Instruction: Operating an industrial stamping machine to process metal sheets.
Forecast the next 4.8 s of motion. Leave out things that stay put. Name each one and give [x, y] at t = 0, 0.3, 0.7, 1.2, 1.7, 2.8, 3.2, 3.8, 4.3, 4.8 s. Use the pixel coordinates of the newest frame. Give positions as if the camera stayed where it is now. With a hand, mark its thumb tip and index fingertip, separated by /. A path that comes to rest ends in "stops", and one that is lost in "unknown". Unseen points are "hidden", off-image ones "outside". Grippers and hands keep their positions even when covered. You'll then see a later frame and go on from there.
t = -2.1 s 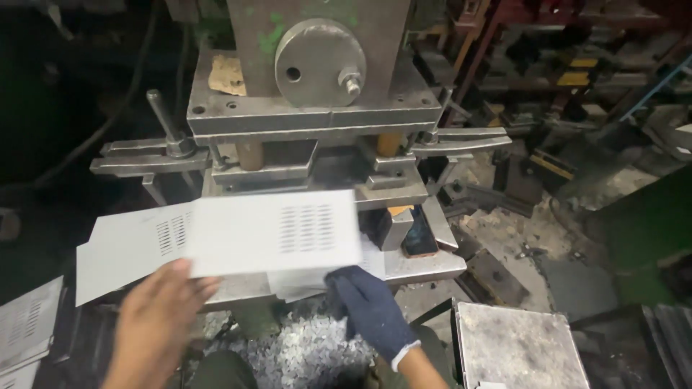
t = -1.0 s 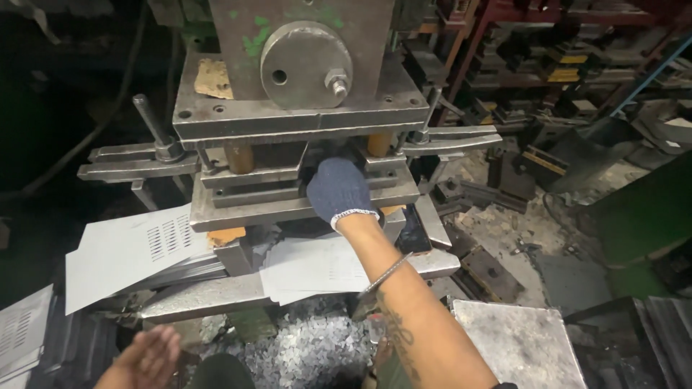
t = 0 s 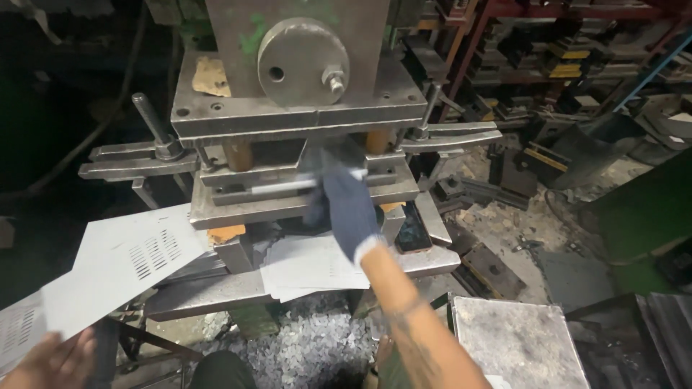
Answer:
white slotted metal sheet: [306, 182] [315, 252] [316, 268] [316, 268] [316, 268] [316, 268] [316, 268] [316, 268] hidden hidden
white slotted metal sheet: [124, 270] [88, 297] [241, 249] hidden hidden hidden hidden [308, 191] [320, 266] [314, 268]
white slotted metal sheet: [114, 229] [114, 229] [114, 229] [114, 229] [114, 229] [114, 229] [114, 229] [114, 229] [114, 229] [124, 254]
left hand: [43, 327]/[47, 331] [3, 357]/[14, 353] [148, 291]/[167, 288] [243, 236]/[265, 232] [198, 302]/[217, 300] [197, 326]/[213, 324] [187, 337]/[203, 334] [121, 330]/[137, 330] [64, 288]/[58, 291] [63, 281]/[64, 287]
right hand: [331, 184]/[321, 187] [345, 282]/[331, 281] [336, 290]/[331, 291] [298, 190]/[312, 176] [325, 181]/[330, 174] [321, 183]/[323, 180] [320, 181]/[323, 180] [336, 199]/[319, 195] [351, 297]/[337, 288] [353, 314]/[342, 314]

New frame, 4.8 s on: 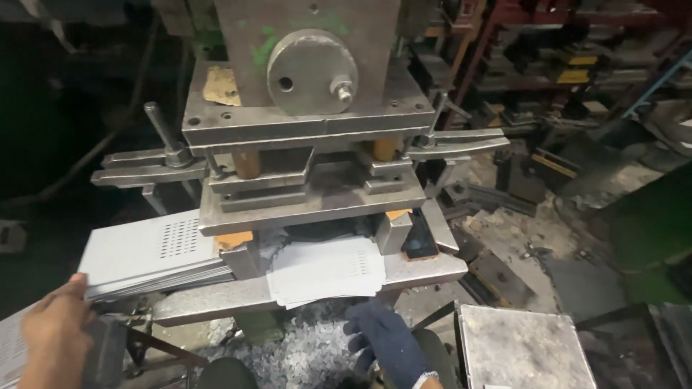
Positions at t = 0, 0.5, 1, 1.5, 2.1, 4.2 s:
white slotted metal sheet: [149, 247] [108, 273] [319, 212] hidden hidden [327, 266]
white slotted metal sheet: hidden [173, 244] [173, 244] [173, 244] [173, 244] [124, 261]
left hand: [84, 276]/[84, 282] [28, 334]/[45, 333] [240, 236]/[254, 236] [239, 267]/[256, 265] [194, 318]/[208, 317] [40, 301]/[57, 304]
right hand: [363, 315]/[351, 315] [357, 333]/[347, 329] [336, 272]/[329, 285] [331, 180]/[335, 181] [333, 177]/[337, 179] [355, 302]/[341, 308]

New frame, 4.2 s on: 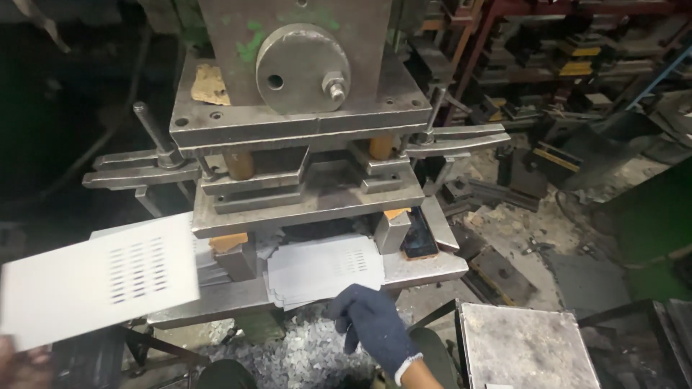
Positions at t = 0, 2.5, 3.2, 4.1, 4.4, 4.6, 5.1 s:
white slotted metal sheet: [99, 281] hidden [321, 275] stops
white slotted metal sheet: hidden [144, 255] [144, 255] [110, 266] [206, 255] [290, 246] [320, 215]
left hand: [29, 313]/[47, 315] [254, 382]/[294, 372] [63, 294]/[59, 298] [21, 314]/[27, 320] unknown
right hand: [351, 306]/[337, 313] [333, 190]/[339, 188] [353, 299]/[336, 287] [348, 315]/[337, 317] [337, 314]/[324, 315] [322, 310]/[306, 306] [333, 267]/[320, 264]

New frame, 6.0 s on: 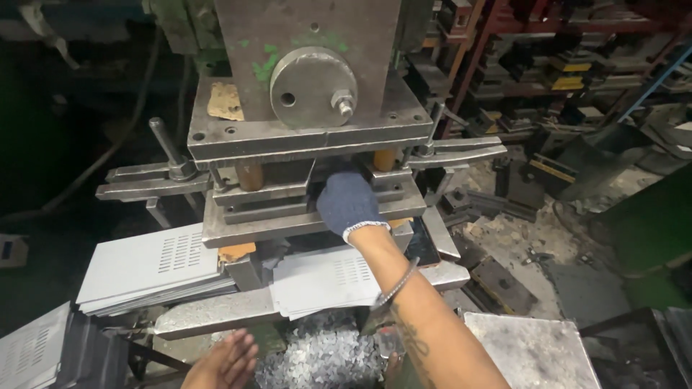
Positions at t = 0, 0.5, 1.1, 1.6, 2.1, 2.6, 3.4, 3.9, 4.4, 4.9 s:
white slotted metal sheet: hidden hidden hidden [317, 242] [322, 278] stops
white slotted metal sheet: [148, 264] [148, 264] [148, 264] [140, 268] [142, 271] [143, 272] [138, 275] [133, 279] [129, 283] [144, 277]
left hand: [227, 333]/[241, 331] [86, 284]/[62, 290] [70, 301]/[72, 307] [60, 308]/[64, 317] [61, 322]/[67, 333] [62, 326]/[78, 332] [80, 342]/[84, 347] [64, 347]/[80, 347] [73, 343]/[83, 345] [100, 347]/[125, 340]
right hand: [332, 190]/[335, 193] [329, 195]/[332, 196] [338, 189]/[340, 190] [348, 281]/[329, 270] [358, 305]/[345, 305] [347, 318]/[337, 322] [349, 331]/[340, 334] [345, 332]/[337, 335] [343, 338]/[334, 340] [320, 338]/[310, 334]

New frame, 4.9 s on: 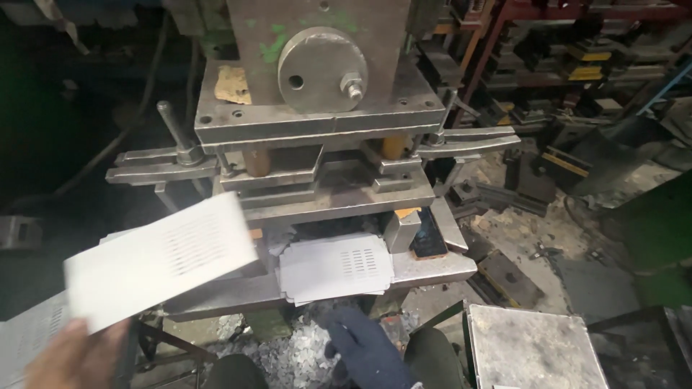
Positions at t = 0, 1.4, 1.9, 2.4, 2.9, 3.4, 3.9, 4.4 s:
white slotted metal sheet: [160, 263] hidden hidden hidden hidden [337, 264] [332, 274] [332, 274]
white slotted metal sheet: hidden [153, 266] [153, 266] [153, 265] [142, 268] [111, 299] [309, 223] hidden
left hand: [118, 329]/[141, 323] [272, 263]/[291, 264] [193, 349]/[210, 342] [87, 307]/[94, 320] [98, 320]/[101, 328] [101, 338]/[97, 333] [233, 255]/[249, 252] [251, 273]/[269, 274]
right hand: [330, 330]/[321, 325] [326, 180]/[335, 187] [333, 187]/[338, 191] [334, 189]/[339, 192] [343, 187]/[342, 182] [362, 296]/[346, 286] [337, 291]/[329, 283] [326, 183]/[330, 187]

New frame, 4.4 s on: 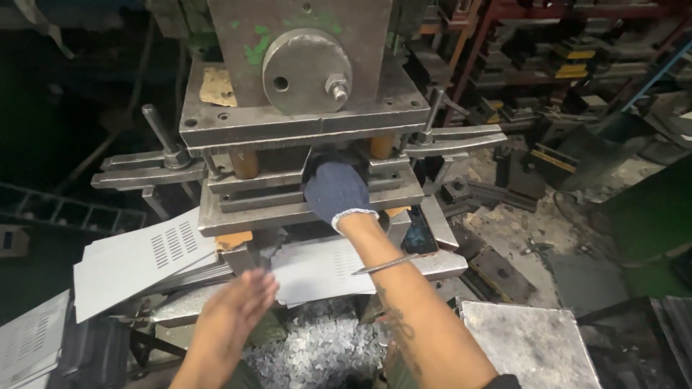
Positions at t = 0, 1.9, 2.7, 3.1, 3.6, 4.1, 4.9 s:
white slotted metal sheet: hidden [330, 257] [322, 270] [322, 270] [322, 270] [322, 270] hidden
white slotted metal sheet: [143, 261] hidden [328, 188] hidden hidden hidden [308, 261]
right hand: [317, 181]/[322, 184] [362, 291]/[345, 277] [321, 211]/[315, 202] [324, 182]/[329, 186] [323, 180]/[329, 184] [330, 180]/[332, 182] [358, 298]/[346, 279]

